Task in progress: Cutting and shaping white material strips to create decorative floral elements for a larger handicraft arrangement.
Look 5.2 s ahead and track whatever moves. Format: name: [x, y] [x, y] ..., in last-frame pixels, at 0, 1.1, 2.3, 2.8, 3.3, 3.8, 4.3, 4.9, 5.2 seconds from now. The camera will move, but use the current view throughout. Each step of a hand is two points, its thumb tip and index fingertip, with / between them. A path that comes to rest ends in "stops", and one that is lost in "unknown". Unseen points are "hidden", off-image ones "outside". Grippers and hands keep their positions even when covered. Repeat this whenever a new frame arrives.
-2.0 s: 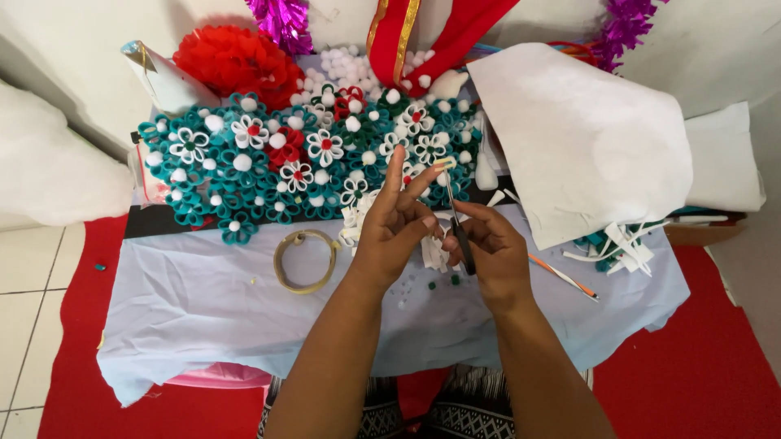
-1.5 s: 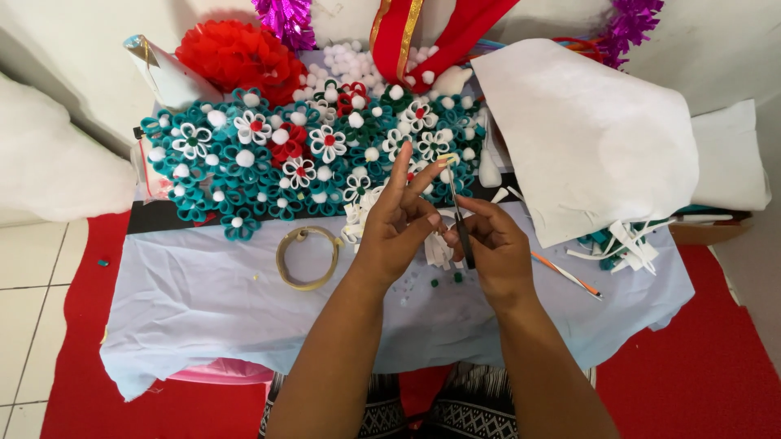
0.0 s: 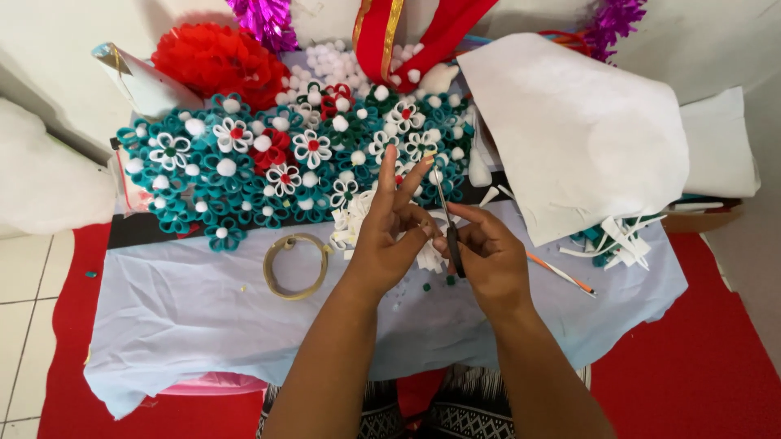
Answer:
black-handled scissors: [449, 228] [457, 235] [461, 226] [448, 230] [454, 246] [455, 247] [456, 247] [460, 241] [459, 241]
small yellowish tape strips: [428, 156] [442, 169] [442, 169] [410, 165] [429, 199] [434, 205] [433, 205] [427, 200] [427, 201]
left hand: [430, 226]/[390, 147] [421, 237]/[398, 147] [425, 233]/[394, 144] [399, 191]/[358, 138] [413, 203]/[394, 150] [424, 208]/[402, 153] [423, 209]/[403, 157] [416, 202]/[399, 155] [416, 199]/[400, 156]
right hand: [435, 242]/[449, 208] [446, 256]/[453, 214] [476, 242]/[457, 207] [439, 251]/[443, 209] [455, 268]/[452, 233] [458, 270]/[455, 236] [457, 270]/[452, 233] [460, 266]/[459, 229] [461, 266]/[458, 230]

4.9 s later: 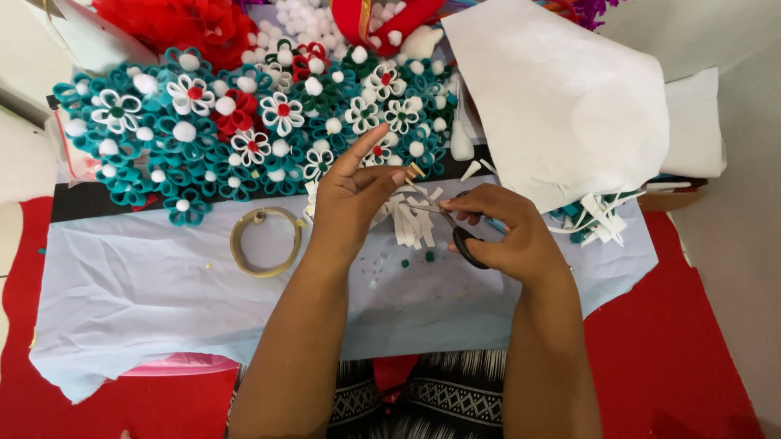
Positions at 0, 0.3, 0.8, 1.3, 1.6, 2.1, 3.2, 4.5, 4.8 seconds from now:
black-handled scissors: [448, 217] [446, 217] [446, 215] [441, 216] [437, 220] [438, 222] [433, 204] [437, 196] [439, 195]
small yellowish tape strips: [414, 173] [413, 174] [416, 175] [414, 175] [410, 178] [413, 184] [404, 146] [417, 146] [419, 146]
left hand: [402, 176]/[384, 124] [402, 172]/[385, 125] [400, 172]/[387, 127] [402, 173]/[389, 129] [399, 174]/[387, 132] [402, 181]/[396, 138] [378, 169]/[361, 111] [404, 180]/[386, 119] [404, 180]/[387, 120]
right hand: [447, 243]/[446, 205] [448, 243]/[446, 205] [446, 244]/[448, 204] [445, 242]/[443, 205] [441, 246]/[437, 209] [440, 248]/[436, 209] [421, 222]/[421, 184] [422, 211]/[431, 170] [424, 210]/[435, 170]

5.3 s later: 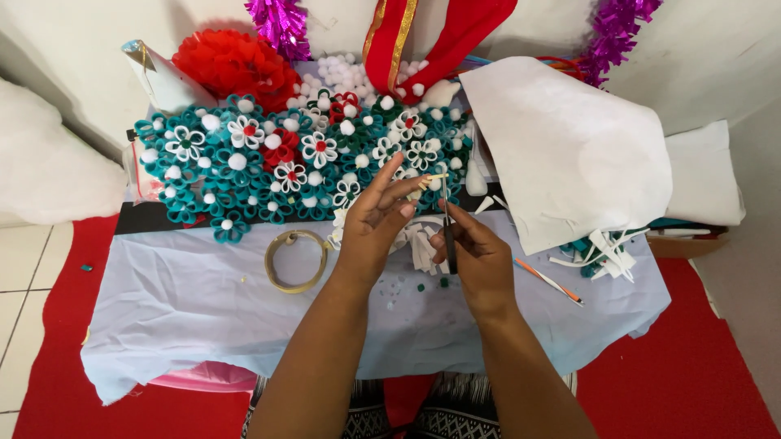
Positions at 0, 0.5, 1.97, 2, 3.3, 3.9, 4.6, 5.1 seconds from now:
black-handled scissors: [448, 227] [426, 224] [413, 229] [414, 229] [415, 238] stops
small yellowish tape strips: [431, 179] [421, 175] [405, 185] [406, 185] [406, 193] stops
left hand: [415, 205]/[399, 154] [410, 204]/[365, 145] [396, 190]/[352, 150] [397, 190]/[352, 150] [389, 191]/[355, 162] [396, 194]/[357, 164] [372, 188]/[346, 160] [371, 189]/[350, 159]
right hand: [431, 240]/[447, 202] [411, 238]/[431, 203] [394, 245]/[415, 208] [394, 245]/[416, 209] [395, 254]/[414, 214] stops

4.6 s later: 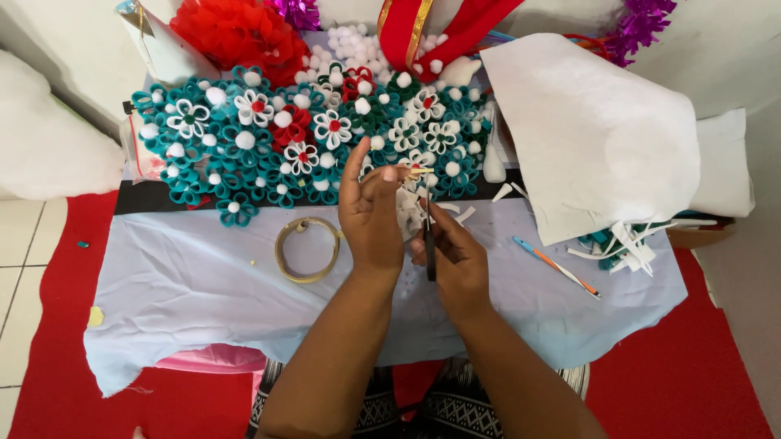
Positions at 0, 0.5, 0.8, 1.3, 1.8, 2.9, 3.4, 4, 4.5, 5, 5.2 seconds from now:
black-handled scissors: [428, 229] [428, 228] [429, 228] [430, 227] [429, 228] [429, 227] [434, 227] [438, 227] [441, 225] [448, 223] [449, 222]
small yellowish tape strips: [420, 172] [422, 174] [423, 174] [423, 173] [422, 173] [418, 171] [423, 168] [430, 173] [428, 175] [437, 176] [438, 177]
left hand: [392, 170]/[363, 140] [390, 172]/[368, 139] [392, 174]/[370, 141] [392, 172]/[371, 140] [393, 173]/[374, 140] [393, 173]/[376, 141] [398, 176]/[372, 133] [406, 180]/[383, 137] [398, 183]/[396, 140] [397, 184]/[407, 139] [396, 184]/[407, 140]
right hand: [412, 243]/[428, 202] [413, 240]/[428, 201] [412, 240]/[427, 201] [413, 239]/[428, 199] [413, 241]/[428, 201] [411, 238]/[429, 199] [415, 238]/[435, 200] [420, 239]/[438, 199] [447, 238]/[437, 205] [464, 236]/[437, 201] [469, 237]/[442, 203]

